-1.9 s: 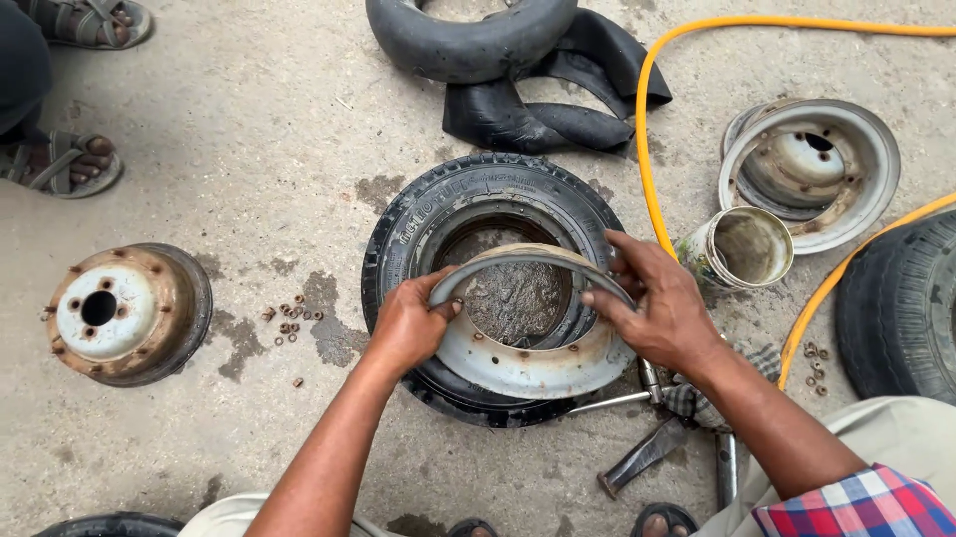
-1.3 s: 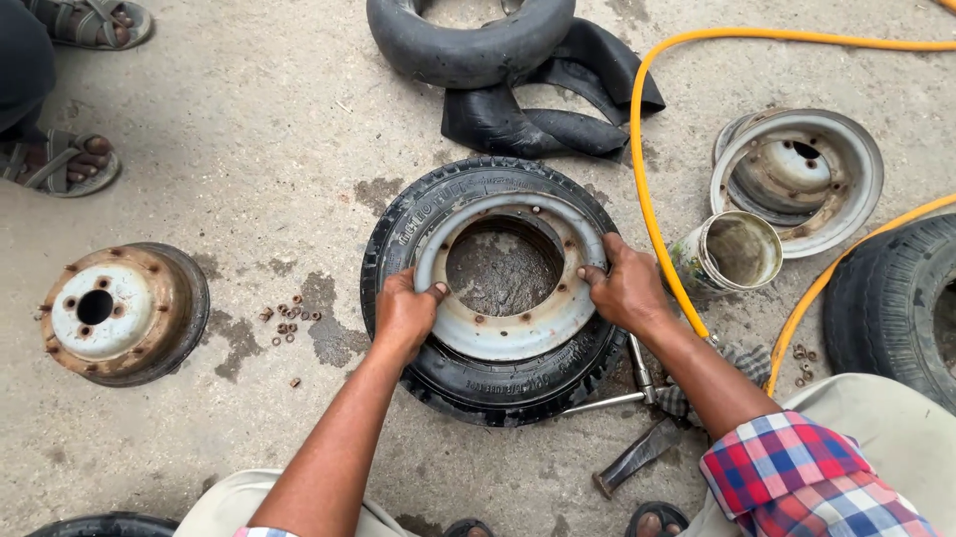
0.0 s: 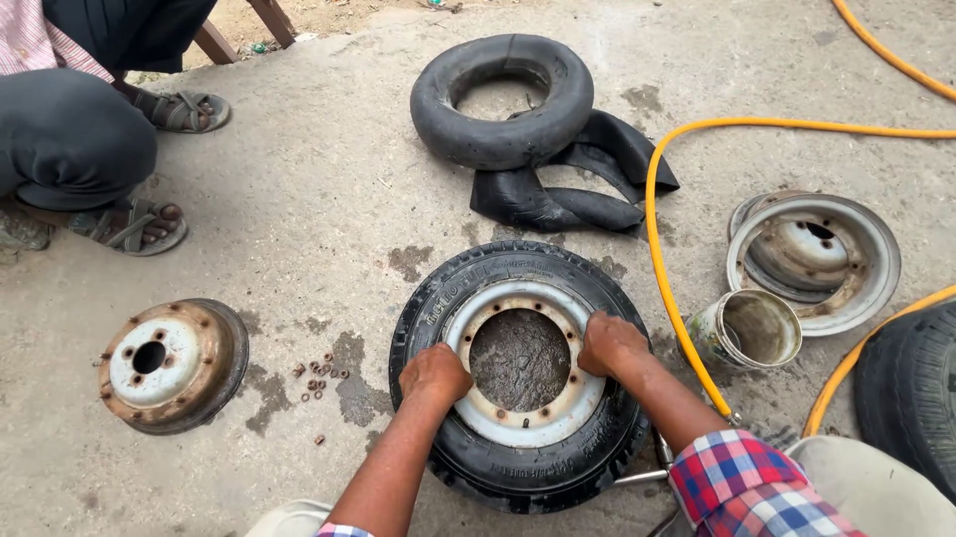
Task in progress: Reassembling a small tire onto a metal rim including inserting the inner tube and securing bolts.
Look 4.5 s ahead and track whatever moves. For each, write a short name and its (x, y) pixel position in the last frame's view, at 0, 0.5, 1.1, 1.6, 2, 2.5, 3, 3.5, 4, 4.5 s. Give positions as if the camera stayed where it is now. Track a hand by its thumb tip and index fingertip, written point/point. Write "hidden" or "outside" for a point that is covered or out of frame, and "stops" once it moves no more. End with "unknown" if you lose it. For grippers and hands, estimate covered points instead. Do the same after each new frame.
rusty rim half with studs: (173, 365) (173, 365) (173, 365) (173, 365) (173, 365) (173, 365) (173, 365) (173, 365) (173, 365) (197, 364)
left hand: (464, 378)/(446, 364) (467, 256)/(430, 248) (480, 259)/(446, 249) (474, 329)/(447, 272) (458, 348)/(450, 275) (461, 347)/(451, 278) (459, 350)/(451, 278) (467, 344)/(446, 280) (449, 343)/(382, 301) (252, 371)/(214, 361)
right hand: (590, 347)/(603, 325) (534, 243)/(558, 234) (517, 265)/(535, 240) (523, 416)/(521, 408) (528, 407)/(533, 410) (526, 402)/(528, 405) (527, 410)/(533, 407) (544, 398)/(545, 388) (576, 403)/(607, 335) (498, 409)/(488, 385)

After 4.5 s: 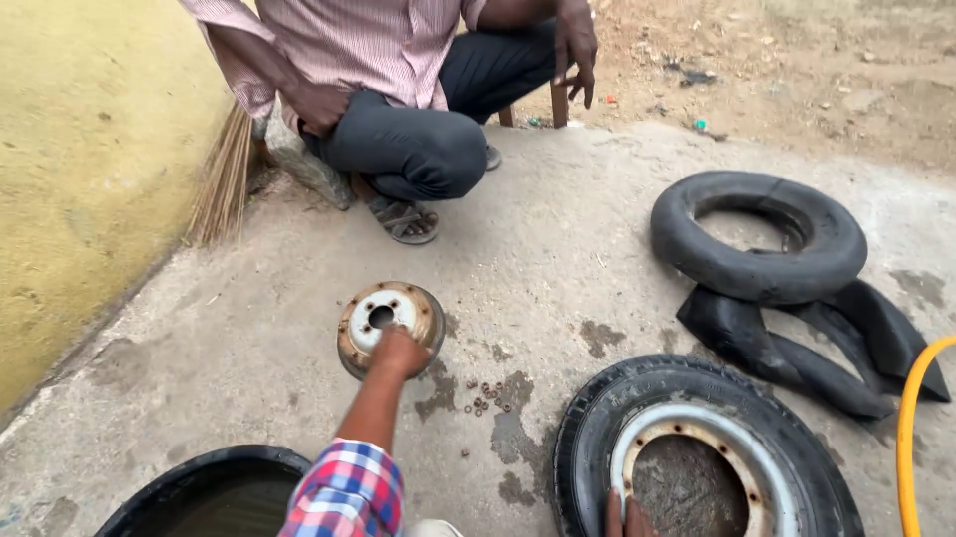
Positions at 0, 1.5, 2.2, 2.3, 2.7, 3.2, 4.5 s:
silver ring-shaped rim half: (702, 480) (711, 499) (849, 436) (874, 425) (771, 500) (743, 488) (675, 486)
small black tire: (705, 465) (708, 515) (833, 487) (839, 495) (756, 533) (723, 507) (671, 489)
rusty rim half with studs: (390, 328) (442, 468) (645, 475) (656, 475) (720, 479) stops
left hand: (433, 356)/(407, 332) (451, 505)/(414, 420) (644, 522)/(648, 474) (651, 509)/(648, 461) (640, 412)/(600, 408) (626, 415)/(601, 431) (550, 387)/(536, 402)
right hand: (611, 507)/(615, 478) (607, 467)/(607, 487) (910, 423)/(830, 422) (899, 426)/(818, 427) (715, 475)/(704, 473) (786, 513)/(863, 501) (727, 522)/(830, 513)

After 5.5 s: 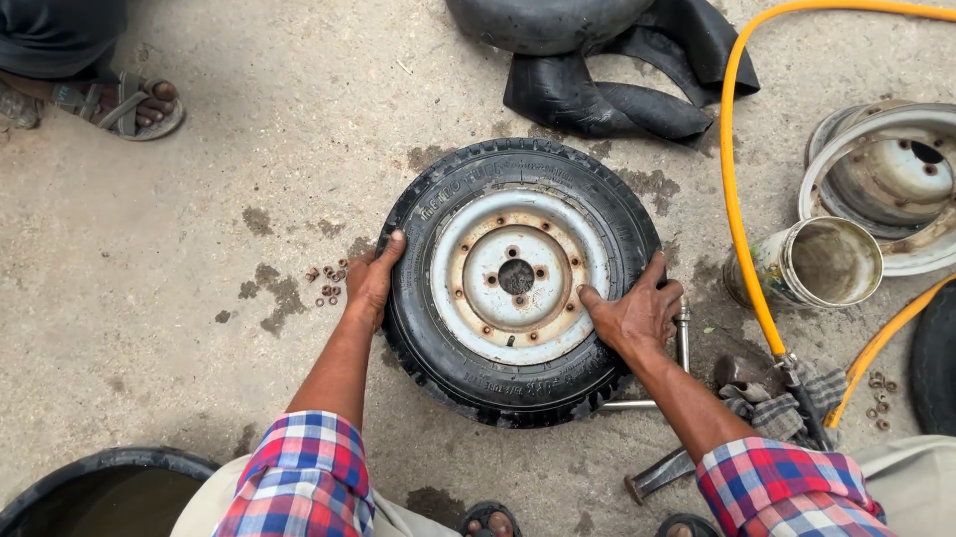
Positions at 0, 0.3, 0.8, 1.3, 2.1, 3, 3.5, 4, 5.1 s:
silver ring-shaped rim half: (520, 277) (516, 267) (498, 238) stops
small black tire: (520, 282) (514, 270) (437, 227) stops
left hand: (402, 234)/(395, 254) (409, 247)/(392, 259) (436, 263)/(380, 244) (427, 262)/(373, 249) (451, 279)/(404, 271) (458, 293)/(405, 266) (481, 299)/(418, 272) (471, 281)/(422, 277) (473, 292)/(411, 275)
right hand: (581, 296)/(664, 254) (580, 279)/(654, 228) (584, 277)/(640, 239) (575, 254)/(617, 216) (331, 276)/(316, 271) (341, 271)/(335, 283) (354, 289)/(359, 299) (341, 296)/(342, 304) (354, 272)/(350, 274)

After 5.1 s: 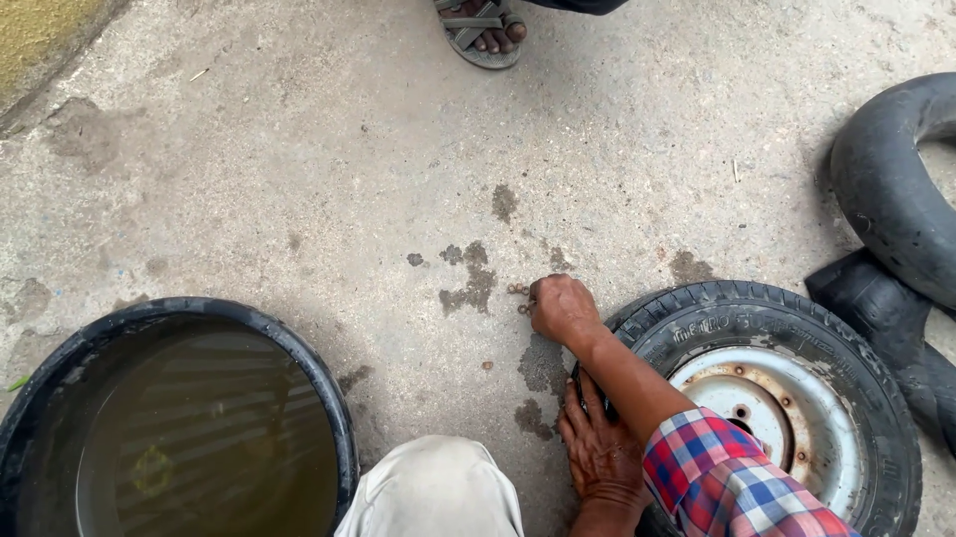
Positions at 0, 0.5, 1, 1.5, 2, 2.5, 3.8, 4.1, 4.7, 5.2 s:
handful of small washers and nuts: (533, 298) (546, 289) (529, 290) (551, 284) (530, 292) (545, 273) (514, 297) (629, 282) (680, 466) (703, 458)
left hand: (659, 441)/(612, 372) (654, 434)/(618, 368) (661, 443)/(619, 369) (652, 412)/(615, 359) (656, 424)/(615, 365) (655, 409)/(615, 357) (658, 423)/(595, 365) (654, 413)/(614, 364) (648, 409)/(610, 358) (643, 404)/(607, 354)
right hand: (547, 307)/(538, 302) (551, 302)/(540, 300) (538, 299)/(526, 296) (550, 290)/(545, 288) (544, 307)/(529, 297) (554, 293)/(538, 287) (527, 309)/(523, 306) (620, 307)/(618, 299) (671, 479)/(670, 475) (685, 462)/(683, 460)

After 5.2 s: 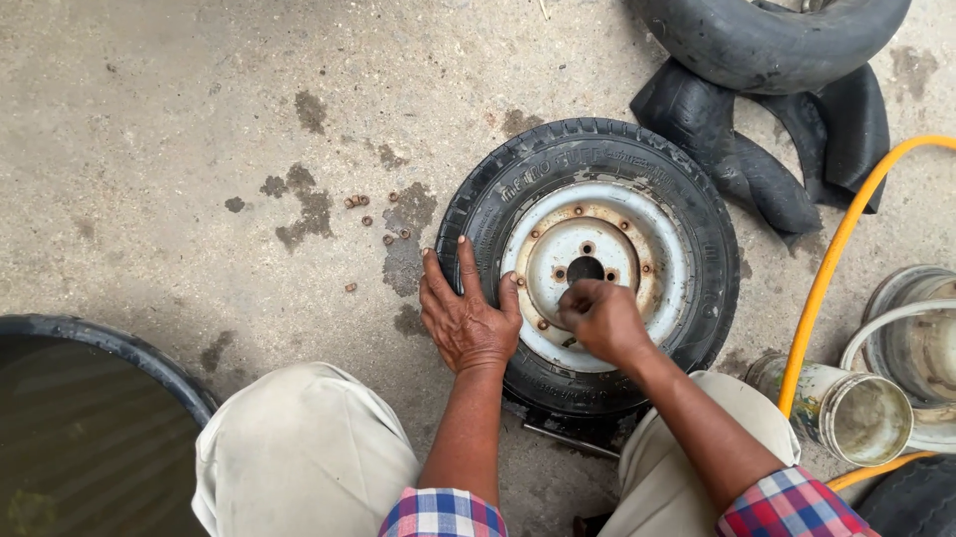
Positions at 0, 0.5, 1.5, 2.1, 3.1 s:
handful of small washers and nuts: (575, 306) (527, 279) (524, 280) (553, 228) (611, 218)
right hand: (562, 315)/(561, 314) (527, 282)/(521, 278) (522, 277)/(519, 274) (548, 236)/(545, 227) (593, 217)/(604, 216)

